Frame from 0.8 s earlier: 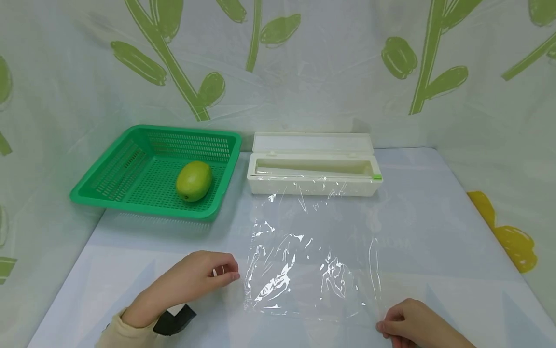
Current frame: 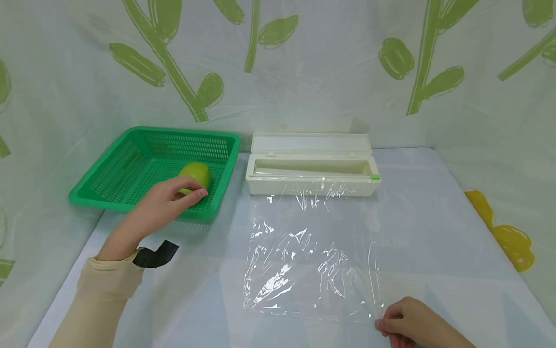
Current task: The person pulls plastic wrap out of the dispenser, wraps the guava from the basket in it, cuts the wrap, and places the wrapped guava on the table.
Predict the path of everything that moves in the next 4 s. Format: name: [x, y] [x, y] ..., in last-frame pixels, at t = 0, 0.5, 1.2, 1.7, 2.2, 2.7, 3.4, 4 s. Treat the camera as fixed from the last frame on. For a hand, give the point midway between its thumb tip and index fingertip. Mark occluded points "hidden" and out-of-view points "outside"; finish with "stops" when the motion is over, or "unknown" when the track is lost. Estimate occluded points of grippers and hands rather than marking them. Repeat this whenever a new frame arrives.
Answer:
green guava: [195, 178] [195, 178] [195, 178] [193, 183] [194, 182] [193, 182] [196, 167] [208, 157]
left hand: [203, 196] [194, 161] [193, 152] [197, 165] [200, 170] [197, 168] [195, 151] [207, 143]

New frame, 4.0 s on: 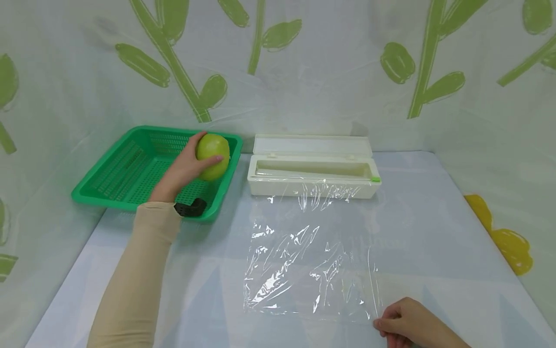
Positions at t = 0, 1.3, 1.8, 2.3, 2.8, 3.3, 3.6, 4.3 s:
green guava: [212, 157] [276, 180] [304, 209] [311, 221] [314, 224] stops
left hand: [210, 143] [275, 178] [303, 209] [312, 223] [319, 225] stops

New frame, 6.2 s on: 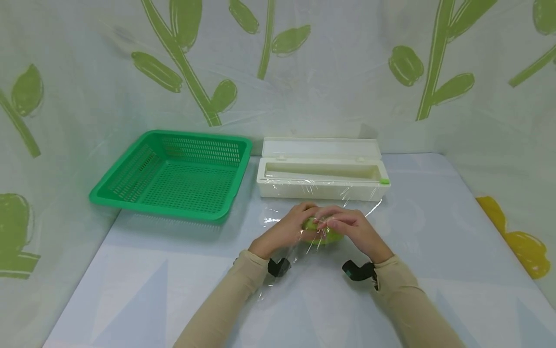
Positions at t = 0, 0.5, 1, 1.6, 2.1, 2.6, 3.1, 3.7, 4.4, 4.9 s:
left hand: [325, 226] [327, 228] [316, 220] [310, 216] [305, 224] [302, 224] [300, 224] [298, 227] [291, 221] [286, 226]
right hand: [322, 225] [318, 219] [313, 216] [312, 207] [315, 202] [324, 212] [328, 223] [321, 228] stops

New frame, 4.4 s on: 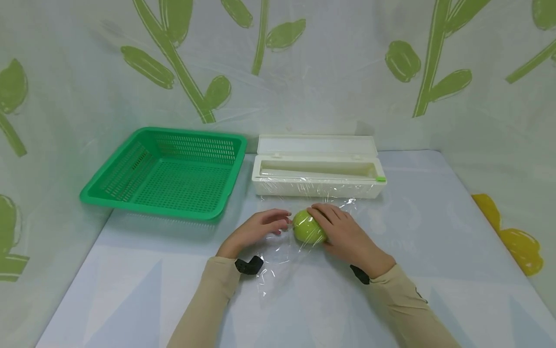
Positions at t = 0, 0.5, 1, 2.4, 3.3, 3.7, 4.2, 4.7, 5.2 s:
left hand: [286, 220] [282, 225] [274, 234] [253, 269] [266, 287] [262, 296] [259, 296] [257, 282] [255, 273]

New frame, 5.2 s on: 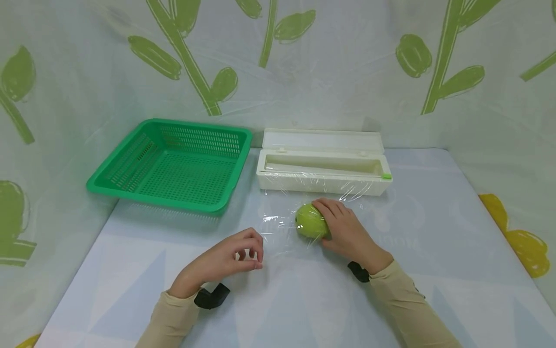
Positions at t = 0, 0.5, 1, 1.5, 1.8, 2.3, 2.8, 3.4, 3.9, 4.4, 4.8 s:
clear plastic wrap sheet: [300, 224] [304, 218] [311, 212] [316, 208] stops
left hand: [257, 267] [265, 251] [287, 230] [304, 210] [310, 200] [319, 188] [319, 188] [318, 192] [319, 197] [308, 201] [306, 200]

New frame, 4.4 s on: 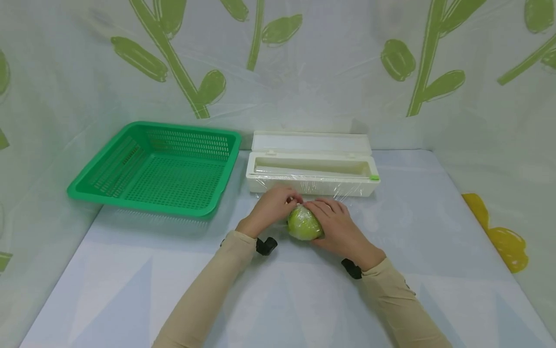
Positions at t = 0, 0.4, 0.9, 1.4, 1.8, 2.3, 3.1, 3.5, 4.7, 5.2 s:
green guava: [305, 222] [305, 223] [305, 222] [305, 220] [305, 218] [306, 217] [307, 215] [307, 213] stops
left hand: [298, 203] [295, 202] [305, 211] [305, 219] [305, 219] [304, 217] [305, 213] stops
right hand: [306, 225] [306, 225] [307, 223] [306, 221] [307, 220] [309, 220] [309, 215] [310, 214] [311, 210] [312, 210]

